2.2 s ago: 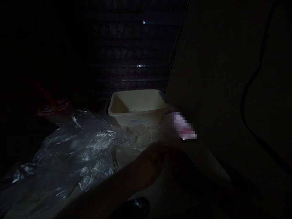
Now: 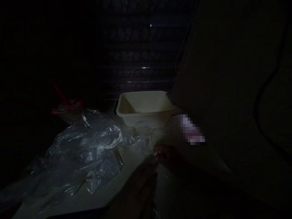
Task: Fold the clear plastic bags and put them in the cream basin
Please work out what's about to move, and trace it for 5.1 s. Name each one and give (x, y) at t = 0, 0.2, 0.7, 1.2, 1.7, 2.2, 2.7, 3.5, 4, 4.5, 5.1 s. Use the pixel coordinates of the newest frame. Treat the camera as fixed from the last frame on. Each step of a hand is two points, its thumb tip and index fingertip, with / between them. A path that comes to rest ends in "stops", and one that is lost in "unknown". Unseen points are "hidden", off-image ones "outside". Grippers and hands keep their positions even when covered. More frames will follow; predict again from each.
clear plastic bag: (161, 165) (160, 166) (160, 166) (160, 167) (161, 167) (161, 167) (162, 167) (163, 167) (163, 166) (161, 157) (161, 155)
left hand: (150, 190)/(158, 168) (145, 184)/(151, 165) (148, 194)/(153, 171) (149, 199)/(158, 177) (148, 194)/(157, 175) (144, 168)/(147, 149) (157, 208)/(172, 200) (150, 198)/(162, 182) (148, 187)/(158, 179) (147, 164)/(149, 170) (146, 160)/(146, 159)
right hand: (157, 156)/(152, 151) (158, 158)/(153, 151) (162, 152)/(157, 142) (140, 148)/(137, 143) (148, 144)/(138, 143) (177, 146)/(174, 141) (187, 172)/(180, 164) (189, 193)/(180, 183) (178, 169)/(173, 165) unknown

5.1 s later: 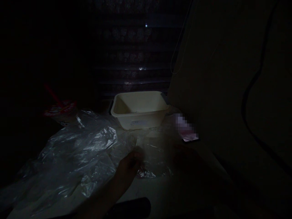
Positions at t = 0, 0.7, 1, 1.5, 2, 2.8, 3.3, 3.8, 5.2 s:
left hand: (141, 160)/(142, 159) (140, 168)/(143, 161) (137, 165)/(141, 159) (150, 175)/(153, 156) (151, 177)/(150, 156) (152, 178)/(151, 156) unknown
right hand: (175, 152)/(173, 147) (175, 155)/(172, 150) (174, 155)/(171, 151) (176, 160)/(173, 155) (177, 163)/(175, 158) (160, 187)/(156, 168) (170, 181)/(171, 161) (159, 172)/(154, 153) (166, 161)/(163, 145)

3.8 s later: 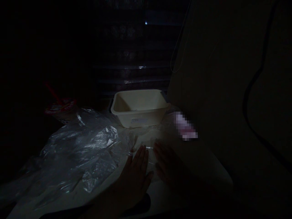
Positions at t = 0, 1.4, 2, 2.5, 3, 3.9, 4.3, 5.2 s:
clear plastic bag: (155, 155) (155, 153) (156, 152) (155, 152) (155, 152) (156, 153) (157, 154) (155, 161)
left hand: (152, 175)/(150, 153) (151, 174)/(148, 152) (165, 166)/(160, 148) (150, 162)/(146, 145) (152, 164)/(146, 145) (149, 162)/(148, 144) (151, 174)/(155, 156) (147, 153)/(148, 155)
right hand: (158, 168)/(154, 150) (166, 158)/(162, 143) (165, 158)/(162, 143) (166, 157)/(162, 143) (159, 165)/(152, 148) (174, 164)/(169, 154) (173, 169)/(168, 161) (176, 148)/(169, 145)

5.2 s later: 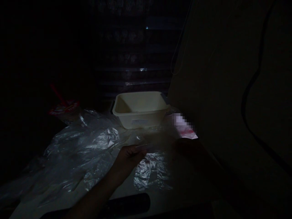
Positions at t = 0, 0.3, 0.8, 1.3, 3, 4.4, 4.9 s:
clear plastic bag: (154, 161) (152, 163) (153, 168) (150, 150) stops
left hand: (147, 153)/(148, 155) (145, 152)/(145, 155) (151, 154)/(149, 159) (142, 141)/(144, 142) (138, 147)/(140, 150) (149, 160)/(146, 144) (151, 161)/(146, 143)
right hand: (175, 148)/(169, 145) (167, 146)/(163, 142) (160, 147)/(161, 150) (160, 146)/(160, 147) (166, 138)/(164, 142) (158, 157)/(152, 145) (152, 165)/(149, 148)

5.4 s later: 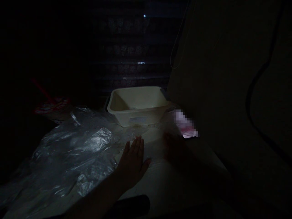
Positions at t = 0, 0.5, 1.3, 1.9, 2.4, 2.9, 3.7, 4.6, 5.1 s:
clear plastic bag: (152, 150) (153, 150) (153, 150) (154, 150) (152, 153) (148, 146) (146, 145) (146, 151) (149, 149)
left hand: (150, 161)/(145, 142) (150, 161)/(145, 142) (150, 162)/(145, 142) (150, 162)/(146, 142) (151, 164)/(147, 141) (137, 141)/(143, 145) (141, 147)/(142, 150) (135, 146)/(140, 139) (139, 147)/(139, 145)
right hand: (164, 152)/(163, 138) (173, 147)/(169, 137) (161, 156)/(159, 141) (169, 145)/(165, 142) (159, 152)/(158, 149) (153, 141)/(155, 143) (151, 144)/(154, 149) (151, 142)/(148, 141) (157, 140)/(152, 138)

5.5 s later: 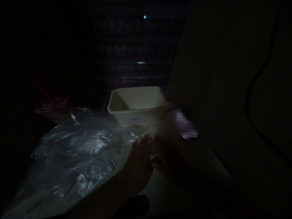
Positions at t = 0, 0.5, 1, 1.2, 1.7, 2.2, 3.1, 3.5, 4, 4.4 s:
clear plastic bag: (151, 148) (154, 149) (154, 149) (154, 149) (152, 148) (152, 147) (153, 148) (151, 149) (148, 144) (148, 143)
left hand: (153, 164)/(152, 144) (158, 160)/(158, 143) (163, 162)/(157, 143) (164, 164)/(156, 143) unknown
right hand: (155, 164)/(153, 144) (155, 168)/(155, 144) (156, 168)/(155, 144) (156, 168)/(155, 144) (154, 170)/(155, 144) (160, 157)/(156, 144) (160, 148)/(157, 143) (155, 142)/(159, 144) (154, 147)/(158, 146) (155, 143)/(158, 144)

